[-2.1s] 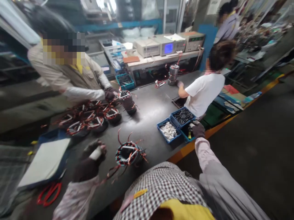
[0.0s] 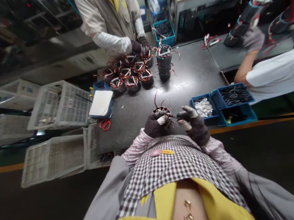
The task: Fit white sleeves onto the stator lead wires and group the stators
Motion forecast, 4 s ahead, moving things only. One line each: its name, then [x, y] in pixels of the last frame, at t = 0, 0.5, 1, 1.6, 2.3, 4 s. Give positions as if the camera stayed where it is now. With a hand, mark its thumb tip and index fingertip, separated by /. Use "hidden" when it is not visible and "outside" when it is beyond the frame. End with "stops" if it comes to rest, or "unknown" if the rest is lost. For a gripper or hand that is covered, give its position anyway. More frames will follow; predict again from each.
bunch of black sleeves: [180, 117] [181, 124] [175, 121] [181, 127] [178, 127] hidden
right hand: [179, 120]/[180, 109] [179, 126]/[179, 125] [177, 121]/[177, 119] [180, 124]/[181, 123] [178, 126]/[178, 125] [187, 120]/[185, 119]

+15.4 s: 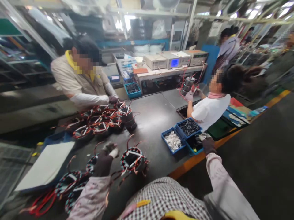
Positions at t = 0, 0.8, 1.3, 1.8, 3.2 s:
bunch of black sleeves: hidden [144, 147] [150, 158] [144, 160] [154, 157]
left hand: [122, 148]/[118, 144] [128, 156]/[128, 149] [133, 153]/[132, 151] unknown

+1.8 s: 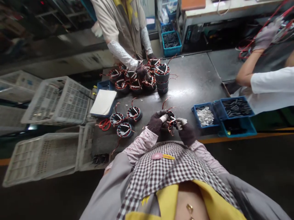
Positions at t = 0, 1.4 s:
bunch of black sleeves: [176, 123] [187, 125]
right hand: [177, 122]/[175, 121] [187, 123]/[188, 122]

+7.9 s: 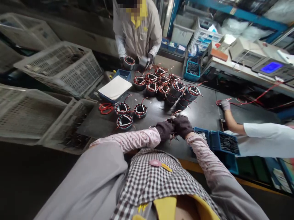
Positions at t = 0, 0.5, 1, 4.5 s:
right hand: [172, 123]/[172, 121] [171, 118]/[170, 119] [175, 122]/[173, 119] [174, 138]/[177, 135]

